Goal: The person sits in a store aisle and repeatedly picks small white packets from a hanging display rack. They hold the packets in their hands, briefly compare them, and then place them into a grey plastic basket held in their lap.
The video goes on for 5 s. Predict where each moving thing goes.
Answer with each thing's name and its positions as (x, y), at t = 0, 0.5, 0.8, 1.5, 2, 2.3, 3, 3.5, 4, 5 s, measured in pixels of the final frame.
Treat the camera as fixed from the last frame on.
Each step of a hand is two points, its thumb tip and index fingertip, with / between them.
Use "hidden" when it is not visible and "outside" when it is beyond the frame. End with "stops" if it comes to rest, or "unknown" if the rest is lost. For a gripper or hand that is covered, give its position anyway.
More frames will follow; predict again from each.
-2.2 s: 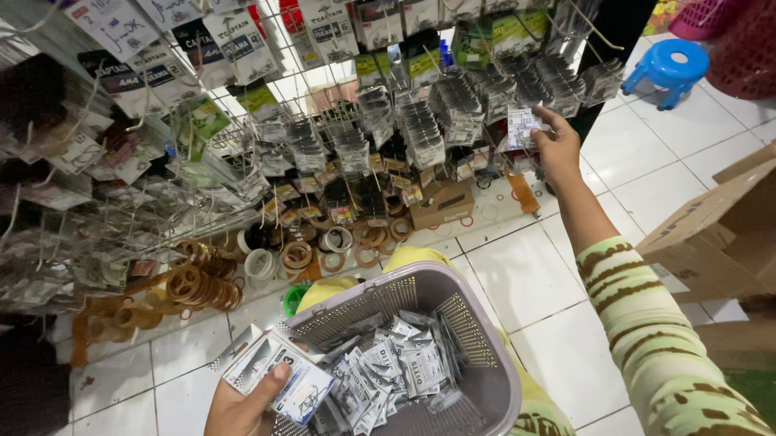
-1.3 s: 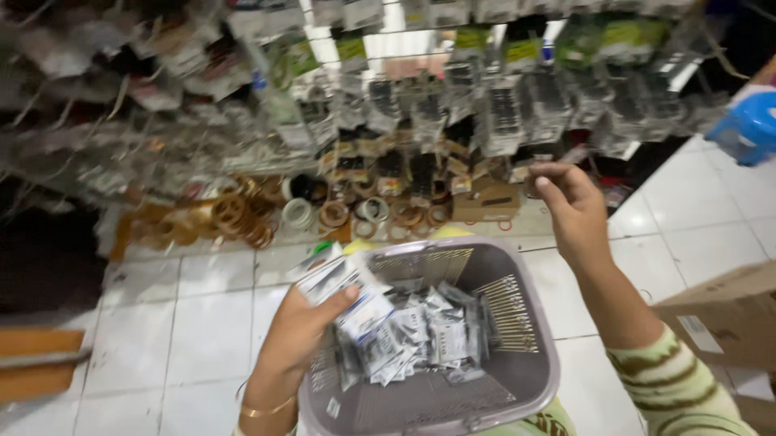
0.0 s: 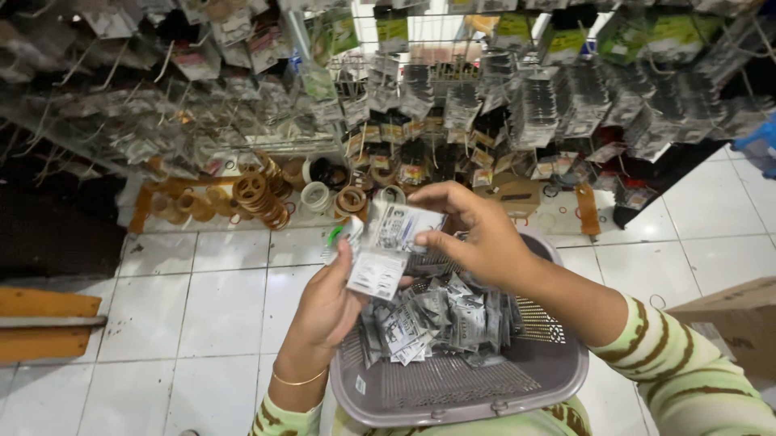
small white hook packet, size 3: (406, 228) (442, 173) (506, 84) (374, 117) (377, 100) (375, 84) hidden hidden hidden hidden
small white hook packet, size 10: (377, 271) (364, 252) (368, 255) (367, 257) (366, 253) (369, 252) (376, 258) (384, 253) (406, 218) (663, 159)
small white hook packet, size 3: (348, 234) (326, 236) (333, 239) (329, 245) (329, 242) (332, 239) (337, 234) (348, 249) (349, 256) (347, 256)
left hand: (342, 232)/(394, 235) (340, 236)/(369, 221) (344, 242)/(375, 230) (344, 246)/(372, 230) (343, 242)/(374, 230) (345, 240)/(378, 227) (357, 235)/(379, 218) (356, 241)/(369, 223) (342, 238)/(364, 221) (334, 239)/(357, 226)
right hand: (414, 238)/(412, 194) (462, 195)/(462, 158) (516, 105)/(520, 74) (392, 136)/(383, 110) (382, 122)/(382, 90) (378, 142)/(380, 114) (405, 286)/(397, 244) (390, 284)/(382, 239) (435, 225)/(417, 197) (675, 177)/(690, 160)

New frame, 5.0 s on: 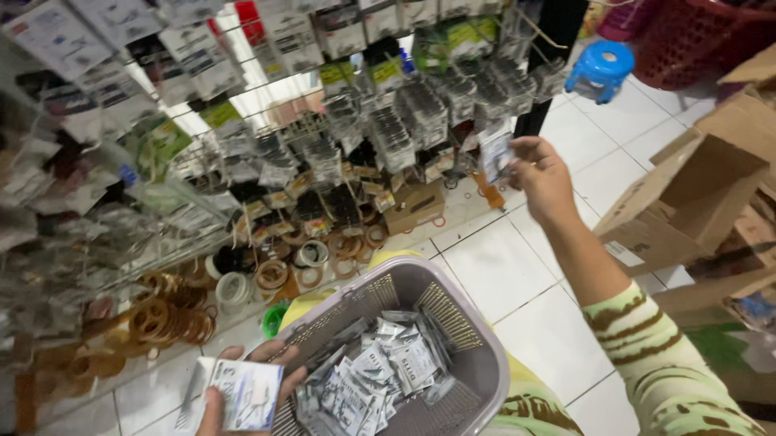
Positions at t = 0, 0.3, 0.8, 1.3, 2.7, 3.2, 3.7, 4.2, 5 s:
small white hook packet, size 10: (495, 151) (567, 121) (530, 131) (504, 125) hidden hidden hidden hidden hidden
small white hook packet, size 3: (240, 394) (238, 380) (230, 375) (238, 383) (252, 409) (279, 331) (239, 206) (232, 204) hidden
grey plastic basket: (382, 357) (382, 357) (382, 357) (382, 357) (382, 357) (382, 357) (382, 357) (382, 357) (391, 373)
left hand: (215, 386)/(241, 351) (207, 386)/(233, 347) (207, 370)/(229, 346) (209, 382)/(238, 348) (218, 404)/(266, 346) (205, 411)/(239, 355) (217, 402)/(240, 368) (195, 410)/(230, 368) (226, 393)/(252, 355)
right hand: (511, 163)/(514, 145) (580, 135)/(579, 115) (544, 143)/(542, 125) (521, 134)/(512, 118) (279, 409)/(269, 380) (318, 332)/(291, 305) (265, 213)/(240, 194) (256, 216)/(236, 190) (337, 288)/(319, 280)

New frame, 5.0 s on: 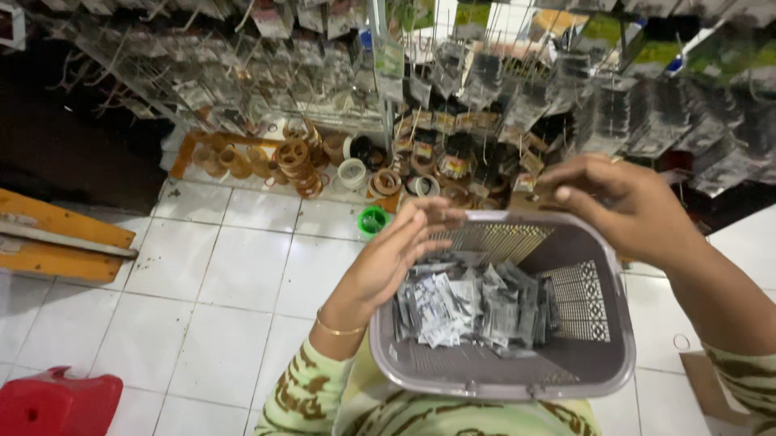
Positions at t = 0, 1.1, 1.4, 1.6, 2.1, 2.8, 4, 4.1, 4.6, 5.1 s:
small white hook packet, size 10: hidden hidden hidden hidden (479, 232) (462, 232) (498, 204) (506, 212) (464, 244) (479, 229)
small white hook packet, size 10: hidden hidden hidden hidden hidden (455, 224) (448, 248) (449, 247) (439, 233) (433, 257)
left hand: (423, 214)/(447, 202) (430, 224)/(456, 209) (433, 228)/(460, 213) (427, 229)/(455, 214) (443, 242)/(460, 220) (448, 242)/(458, 219) (429, 233)/(416, 206) (426, 233)/(415, 209) (438, 236)/(438, 209) (447, 254)/(456, 234)
right hand: (555, 196)/(542, 181) (522, 328)/(510, 320) (504, 330)/(506, 317) (491, 300)/(495, 299) (484, 239)/(476, 228) (478, 228)/(479, 220) (524, 207)/(524, 165) (519, 209)/(512, 177) (485, 244)/(475, 221) (498, 228)/(492, 205)

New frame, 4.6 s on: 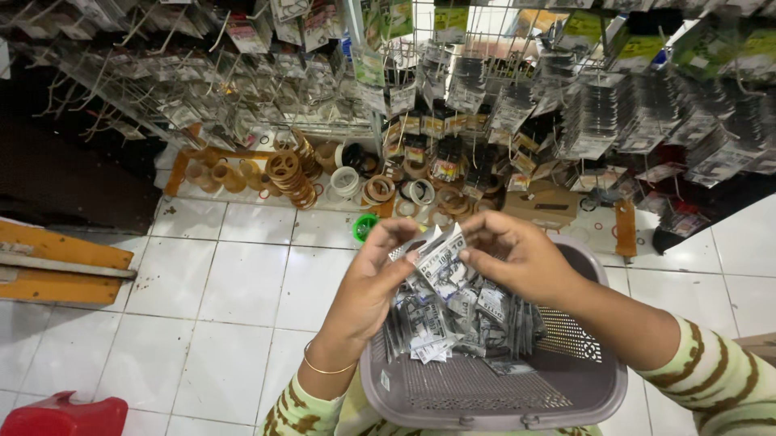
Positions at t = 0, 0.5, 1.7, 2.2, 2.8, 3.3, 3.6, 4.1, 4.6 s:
small white hook packet, size 10: (445, 260) (458, 245) (497, 216) (575, 165) (736, 175) (727, 167) hidden hidden hidden
small white hook packet, size 10: (418, 251) (415, 274) (409, 279) (406, 266) (382, 253) (392, 249) (414, 249) (423, 253) (435, 255)
left hand: (416, 254)/(417, 226) (427, 271)/(438, 249) (414, 277)/(426, 258) (410, 267)/(424, 246) (386, 252)/(398, 233) (395, 248)/(406, 228) (418, 252)/(428, 224) (442, 275)/(442, 229) (432, 277)/(425, 221)
right hand: (467, 259)/(456, 235) (477, 243)/(470, 219) (521, 214)/(518, 177) (596, 173)/(618, 136) (752, 187)/outside (744, 171)/(762, 155) (704, 178)/(724, 159) (504, 254)/(487, 233) (461, 272)/(452, 236)

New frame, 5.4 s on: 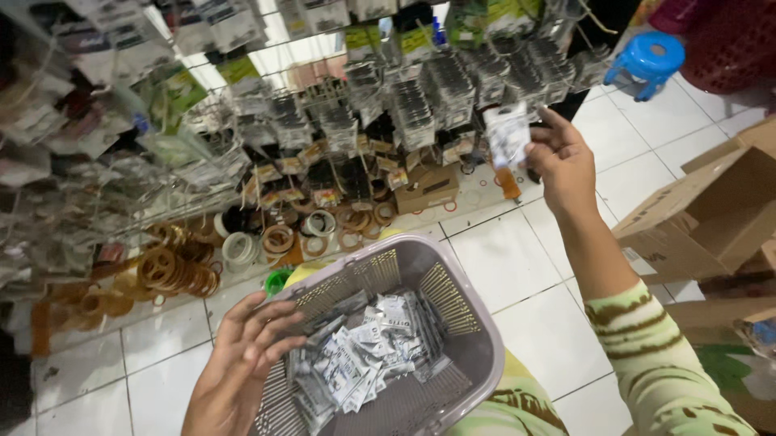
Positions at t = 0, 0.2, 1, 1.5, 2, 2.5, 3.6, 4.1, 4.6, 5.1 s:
small white hook packet, size 10: (508, 134) (539, 121) hidden hidden hidden hidden hidden hidden hidden hidden
small white and blue hook packet: hidden hidden hidden hidden hidden hidden (311, 365) (263, 371) (270, 330) (324, 278)
bunch of white Ditis packets: hidden hidden hidden hidden hidden hidden (344, 386) (305, 406) (301, 389) (286, 379)
small white hook packet, size 4: hidden hidden hidden hidden hidden hidden hidden hidden (295, 381) (281, 372)
grey plastic basket: (378, 342) (378, 342) (385, 353) (383, 350) (385, 355) stops
left hand: (250, 336)/(265, 294) (255, 322)/(267, 287) (277, 328)/(286, 288) (271, 358)/(279, 313) (272, 377)/(278, 329) (270, 385)/(281, 338) (260, 378)/(262, 324) (264, 399)/(313, 359) (295, 399)/(290, 331) (282, 385)/(272, 326)
right hand: (529, 147)/(541, 109) (556, 131)/(568, 109) (521, 137)/(523, 120) (376, 384)/(345, 371) (361, 387)/(342, 346) (350, 399)/(330, 352) (345, 364)/(296, 340) (300, 379)/(242, 341) (301, 352)/(246, 285) (340, 261)/(315, 209)

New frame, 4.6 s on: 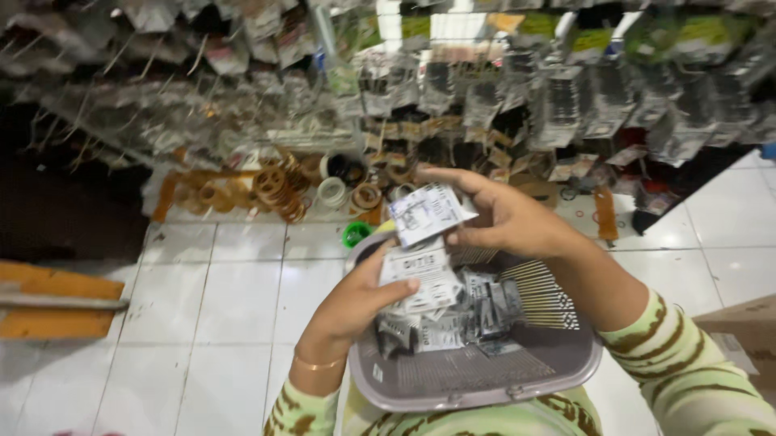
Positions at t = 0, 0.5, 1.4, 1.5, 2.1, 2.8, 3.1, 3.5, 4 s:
small white and blue hook packet: (430, 213) (486, 189) (573, 142) (566, 139) (562, 128) hidden hidden hidden hidden
bunch of white Ditis packets: (420, 281) (410, 269) (415, 250) (414, 249) (416, 244) (417, 249) (415, 246) (418, 247) (408, 252)
small white hook packet, size 4: (417, 272) (408, 261) (413, 248) stops
left hand: (419, 282)/(420, 235) (410, 269)/(408, 225) (417, 252)/(415, 212) (415, 251)/(417, 212) (415, 248)/(413, 209) (419, 252)/(417, 210) (416, 249)/(417, 208) (418, 252)/(417, 207) (416, 254)/(411, 217)
right hand: (447, 240)/(419, 174) (503, 181)/(497, 131) (578, 132)/(590, 117) (570, 130)/(582, 114) (544, 157)/(544, 140) (527, 109)/(545, 76) (521, 136)/(544, 99) (550, 150)/(547, 126) (438, 272)/(433, 245)

